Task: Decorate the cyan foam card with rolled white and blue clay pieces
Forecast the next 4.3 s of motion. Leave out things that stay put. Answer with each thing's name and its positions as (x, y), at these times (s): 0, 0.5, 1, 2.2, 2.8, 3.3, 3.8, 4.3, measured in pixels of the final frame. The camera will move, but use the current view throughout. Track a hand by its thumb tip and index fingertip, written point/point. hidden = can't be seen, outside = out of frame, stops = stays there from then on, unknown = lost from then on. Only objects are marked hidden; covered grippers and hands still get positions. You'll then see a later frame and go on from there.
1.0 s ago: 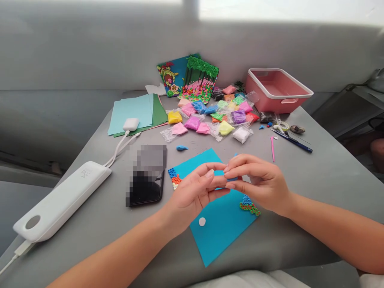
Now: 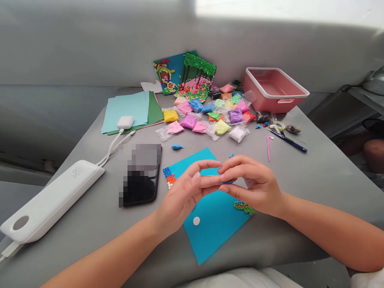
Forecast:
small rolled blue clay piece: (227, 182) (227, 182) (230, 200) (227, 202) (227, 199) (234, 197) (229, 191) (224, 185)
left hand: (202, 171)/(223, 169) (195, 165)/(219, 164) (222, 198)/(228, 173) (225, 202)/(227, 170) (224, 200)/(226, 169) (213, 174)/(223, 167) (215, 180)/(220, 170) (221, 179)/(214, 164)
right hand: (222, 188)/(220, 184) (222, 190)/(221, 183) (227, 212)/(223, 203) (226, 208)/(221, 203) (226, 204)/(220, 198) (233, 200)/(229, 197) (225, 193)/(221, 190) (223, 188)/(221, 185)

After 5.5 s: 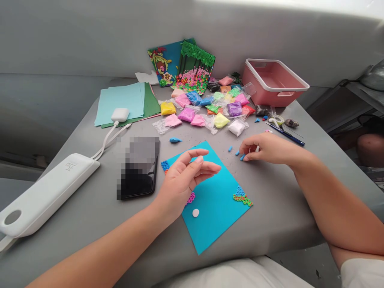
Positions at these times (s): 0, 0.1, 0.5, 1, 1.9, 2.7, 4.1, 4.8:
blue clay lump: (175, 141) (175, 141) (177, 140) (201, 153) (218, 173) (200, 149) (178, 143) (179, 147)
left hand: (207, 156)/(207, 155) (206, 154)/(207, 153) (177, 141)/(183, 137) (204, 157)/(203, 149) (228, 176)/(220, 166) (204, 149)/(202, 148) (176, 142)/(183, 137) (207, 154)/(208, 157)
right hand: (244, 158)/(242, 157) (245, 157)/(242, 155) (245, 133)/(244, 137) (224, 163)/(218, 152) (229, 173)/(221, 174) (246, 141)/(234, 134) (233, 153)/(229, 149) (226, 166)/(224, 167)

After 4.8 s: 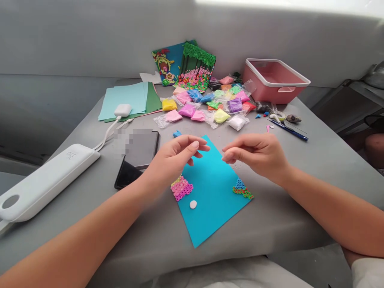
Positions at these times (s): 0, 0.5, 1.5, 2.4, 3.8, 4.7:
small rolled blue clay piece: hidden hidden (220, 155) (230, 174) (229, 181) (229, 175)
left hand: (205, 141)/(207, 146) (205, 140)/(209, 147) (211, 145)/(213, 149) (214, 153)/(223, 154) (227, 184)/(227, 160) (222, 171)/(223, 151)
right hand: (224, 151)/(223, 153) (234, 129)/(229, 131) (223, 157)/(216, 154) (221, 178)/(223, 177) (222, 190)/(220, 183) (226, 177)/(221, 174)

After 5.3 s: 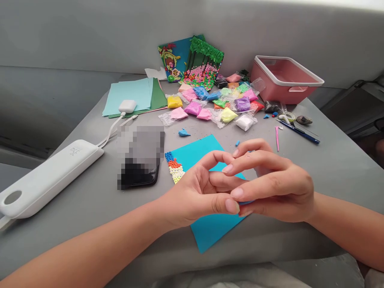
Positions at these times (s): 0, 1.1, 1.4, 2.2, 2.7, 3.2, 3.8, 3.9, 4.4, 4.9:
small rolled blue clay piece: (244, 202) (237, 189) (237, 187) (238, 179) (237, 191) (244, 193) (245, 195) (248, 195) stops
left hand: (243, 206)/(233, 171) (242, 195)/(228, 162) (242, 192)/(228, 159) (221, 160)/(229, 152) (241, 185)/(231, 150) (216, 145)/(228, 148) (228, 159)/(228, 159) (234, 165)/(233, 162) (229, 204)/(246, 166) (244, 198)/(237, 169)
right hand: (240, 210)/(234, 201) (244, 188)/(233, 188) (241, 189)/(232, 184) (242, 177)/(228, 173) (235, 187)/(227, 183) (233, 194)/(242, 192) (236, 194)/(240, 196) (235, 196)/(243, 195) (248, 194)/(234, 196) (240, 206)/(239, 197)

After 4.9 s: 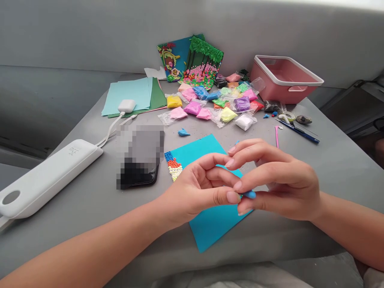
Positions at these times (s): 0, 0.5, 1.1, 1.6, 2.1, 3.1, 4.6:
small rolled blue clay piece: (250, 194) (256, 193) (238, 178) (236, 179) (236, 183) (241, 191) (242, 195)
left hand: (244, 198)/(236, 169) (231, 162)/(239, 165) (240, 174)/(232, 159) (237, 176)/(233, 157) (237, 179)/(233, 160) (240, 195)/(238, 164) (242, 199)/(239, 164)
right hand: (240, 205)/(238, 196) (243, 206)/(247, 196) (231, 179)/(230, 180) (236, 181)/(230, 176) (236, 184)/(232, 181) (238, 198)/(235, 190) (236, 201)/(235, 193)

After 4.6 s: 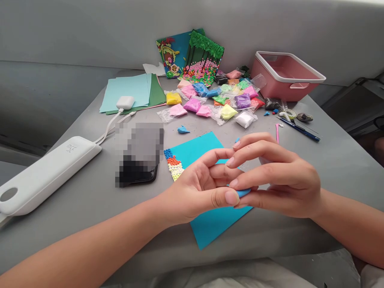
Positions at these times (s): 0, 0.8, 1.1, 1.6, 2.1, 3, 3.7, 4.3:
small rolled blue clay piece: (242, 193) (239, 187) (239, 186) (239, 186) (258, 133) (251, 158) (253, 152) (254, 153)
left hand: (243, 197)/(240, 162) (239, 188)/(239, 153) (239, 189)/(238, 153) (238, 189)/(239, 151) (191, 123)/(211, 134) (202, 132)/(212, 137) (206, 133)/(212, 137) (179, 105)/(184, 108)
right hand: (236, 199)/(235, 190) (237, 188)/(237, 188) (238, 187)/(236, 187) (236, 188)/(234, 188) (251, 142)/(251, 134) (254, 158)/(250, 157) (258, 149)/(253, 150) (257, 150)/(253, 148)

